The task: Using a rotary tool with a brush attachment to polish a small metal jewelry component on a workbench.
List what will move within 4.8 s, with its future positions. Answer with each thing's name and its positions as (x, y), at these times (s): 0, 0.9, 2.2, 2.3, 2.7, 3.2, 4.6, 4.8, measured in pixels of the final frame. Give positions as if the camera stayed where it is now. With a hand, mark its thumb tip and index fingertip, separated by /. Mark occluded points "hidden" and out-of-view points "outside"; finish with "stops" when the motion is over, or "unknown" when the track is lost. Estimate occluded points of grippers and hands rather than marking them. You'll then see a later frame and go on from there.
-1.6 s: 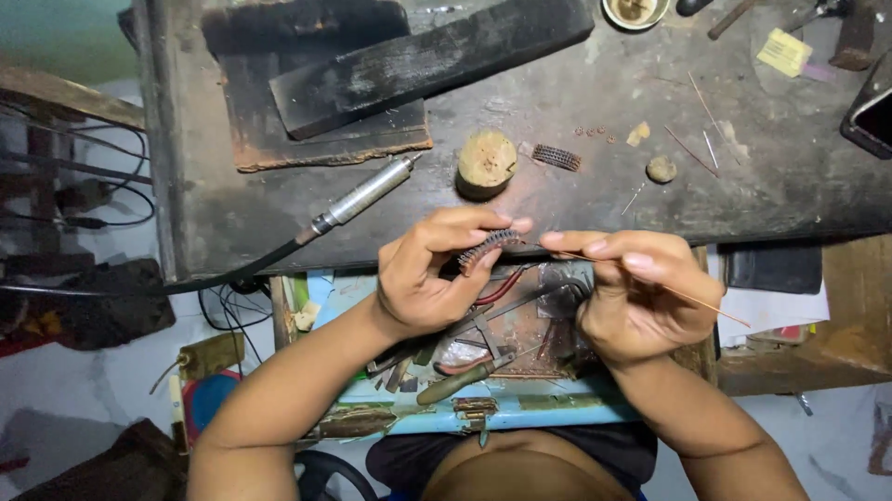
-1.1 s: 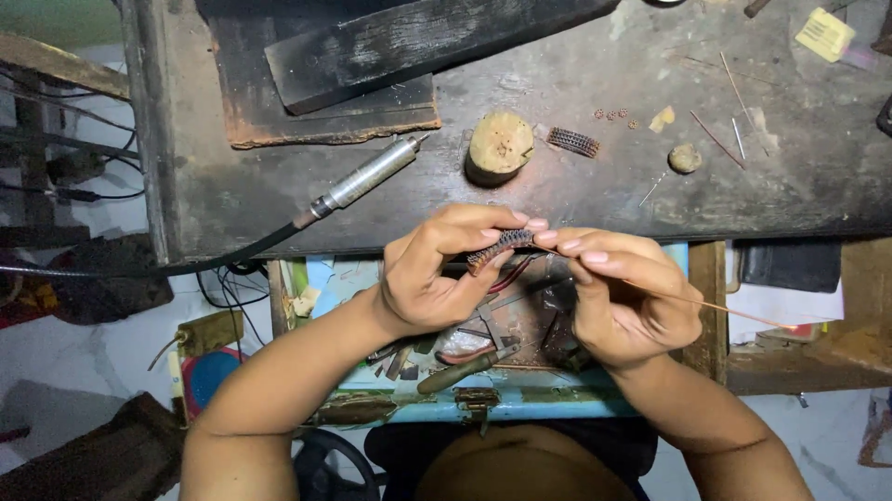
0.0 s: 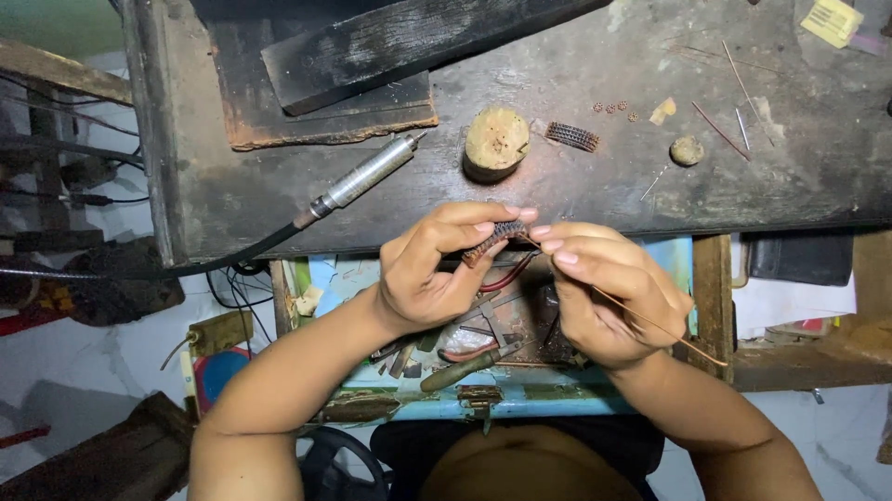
curved studded copper bracelet segment: (495, 237) (505, 233) (548, 234) (547, 238) (547, 244) (543, 245) (538, 243) (539, 236)
long thin copper wire: (626, 306) hidden (445, 267) (440, 279) (448, 282) (447, 272) hidden (431, 232)
left hand: (507, 241)/(497, 235) (518, 236)/(512, 219) (489, 242)/(489, 246) (495, 248)/(496, 251) (500, 254)/(504, 256) (497, 243)/(498, 247) (501, 237)/(498, 239) (500, 236)/(490, 231)
right hand: (544, 248)/(557, 259) (528, 236)/(532, 237) (526, 231)/(567, 230) (523, 235)/(565, 234) (522, 241)/(559, 243) (519, 241)/(556, 244) (523, 244)/(548, 226) (523, 249)/(552, 216)

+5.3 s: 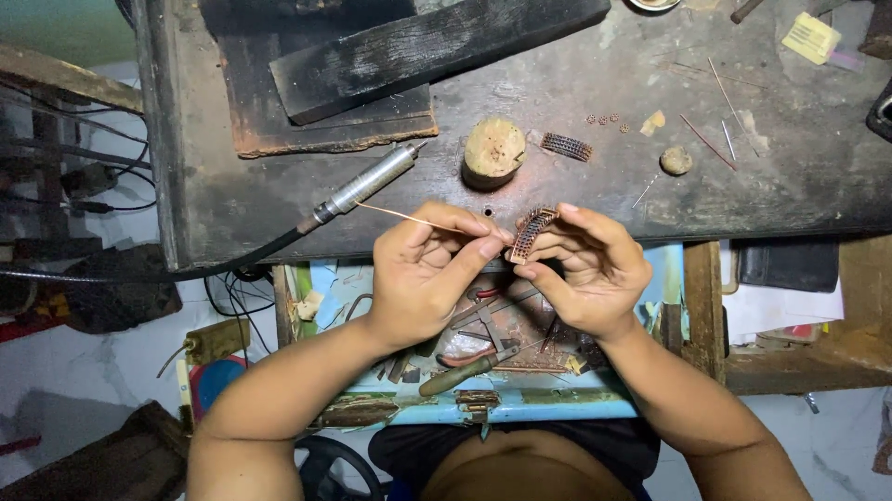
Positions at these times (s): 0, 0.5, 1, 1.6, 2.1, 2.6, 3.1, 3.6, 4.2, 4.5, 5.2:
curved studded copper bracelet segment: (530, 231) (536, 238) (537, 240) (533, 239) (535, 226) (535, 224) (528, 229) (528, 231) (571, 217) (543, 228) (544, 229)
long thin copper wire: (432, 224) (437, 269) (419, 271) (438, 234) (457, 235) (461, 239) (467, 246) (463, 245) (413, 200) (437, 237) (463, 307)
left hand: (497, 242)/(487, 231) (506, 257)/(497, 259) (508, 255)/(500, 260) (509, 250)/(500, 244) (518, 253)/(510, 241) (517, 256)/(510, 245) (516, 259)/(511, 249) (516, 257)/(508, 246) (470, 207)/(462, 211) (500, 243)/(491, 238) (524, 268)/(518, 271)
right hand: (524, 267)/(567, 207) (522, 279)/(573, 221) (521, 279)/(574, 228) (525, 273)/(575, 219) (537, 261)/(567, 195) (532, 256)/(539, 239) (530, 260)/(535, 246) (523, 260)/(542, 215) (556, 249)/(620, 203) (535, 257)/(604, 208) (528, 260)/(600, 215)

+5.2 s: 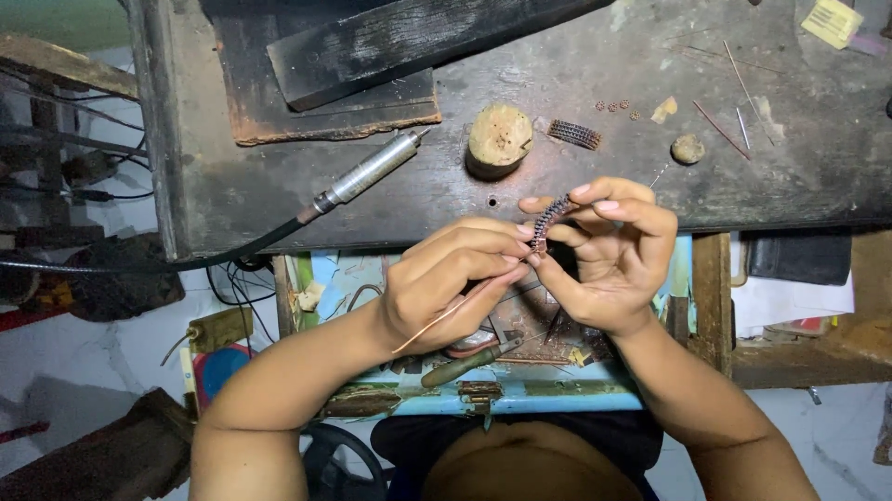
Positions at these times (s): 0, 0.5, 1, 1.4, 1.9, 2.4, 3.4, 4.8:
curved studded copper bracelet segment: (546, 220) (548, 234) (568, 234) (567, 224) (535, 243) (535, 239) (530, 226) (531, 230)
long thin copper wire: (461, 302) (456, 248) (436, 211) (456, 205) (483, 197) (513, 188) (437, 250) (435, 233)
left hand: (526, 262)/(519, 265) (521, 250)/(512, 251) (493, 218)/(485, 222) (520, 241)/(501, 239) (524, 249)/(519, 236) (521, 244)/(516, 231) (507, 225)/(503, 223) (504, 228)/(489, 231)
right hand: (530, 252)/(606, 206) (528, 265)/(609, 204) (543, 256)/(640, 212) (545, 259)/(632, 203) (554, 285)/(556, 249) (538, 253)/(549, 218) (519, 266)/(544, 187) (520, 266)/(540, 183)

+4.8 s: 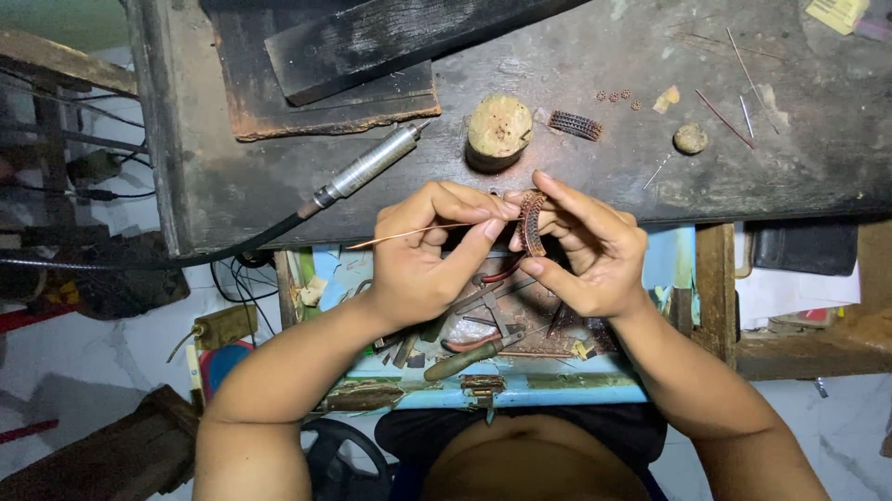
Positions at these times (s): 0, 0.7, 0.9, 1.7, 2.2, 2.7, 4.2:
curved studded copper bracelet segment: (530, 224) (529, 227) (528, 225) (517, 246) (568, 208) (531, 228) (535, 210)
long thin copper wire: (432, 227) (445, 224) (444, 223) (451, 240) (508, 186) (501, 216) (490, 213)
left hand: (501, 222)/(487, 225) (508, 230)/(499, 226) (508, 229)/(498, 225) (509, 244)/(494, 244) (321, 131)/(165, 64) (493, 237)/(493, 215) (481, 215)/(487, 214)
right hand: (519, 261)/(539, 177) (509, 266)/(533, 183) (507, 267)/(533, 184) (505, 278)/(527, 209) (552, 243)/(596, 168) (521, 262)/(556, 189) (529, 239)/(547, 196)

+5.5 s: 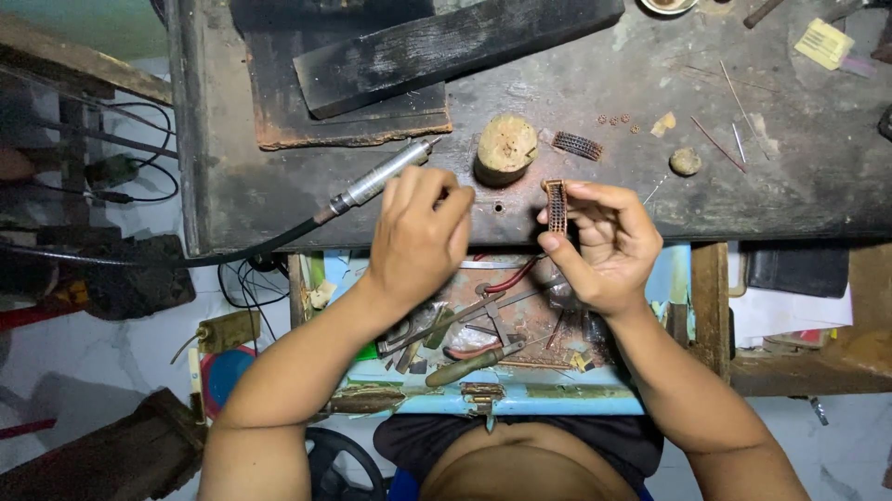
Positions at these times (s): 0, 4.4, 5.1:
curved studded copper bracelet segment: (556, 207) (561, 214) (580, 218)
long thin copper wire: (467, 203) (445, 196) (445, 196)
left hand: (466, 197)/(472, 197) (367, 269)/(367, 259) (558, 218)/(581, 217)
right hand: (547, 239)/(577, 197) (557, 249)/(585, 185) (583, 231)/(608, 188)

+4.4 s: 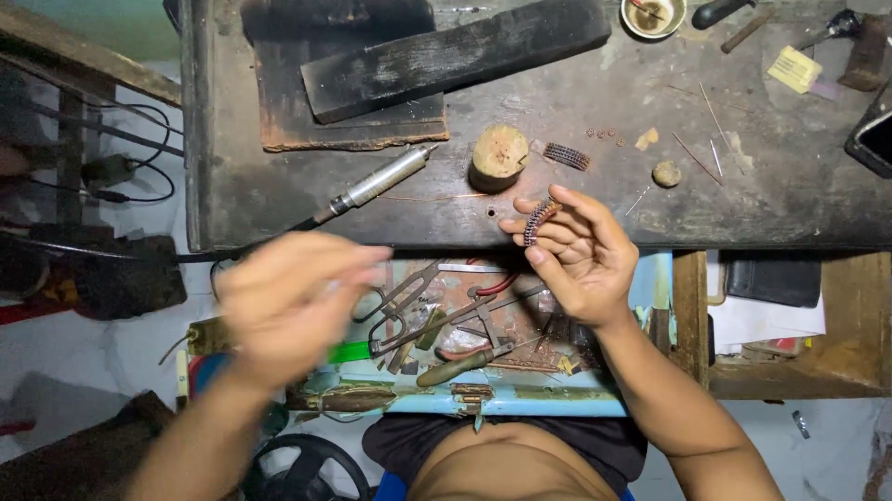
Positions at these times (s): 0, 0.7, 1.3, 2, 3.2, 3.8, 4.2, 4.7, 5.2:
curved studded copper bracelet segment: (537, 220) (554, 224) (551, 224) (541, 229) (586, 191) (562, 194) (542, 209) (540, 216) (543, 221)
left hand: (353, 270)/(353, 260) (530, 220)/(550, 219) (526, 227)/(544, 225) (516, 224)/(532, 220) (408, 322)/(401, 317) (412, 306)/(410, 305) (412, 309)/(410, 304) (411, 302)/(413, 293) (438, 293)/(441, 291)
right hand: (534, 254)/(557, 192) (557, 237)/(579, 196) (551, 238)/(571, 200) (532, 237)/(549, 202) (584, 207)/(617, 170) (563, 207)/(590, 171) (546, 226)/(568, 187) (543, 230)/(563, 194) (542, 236)/(571, 200)

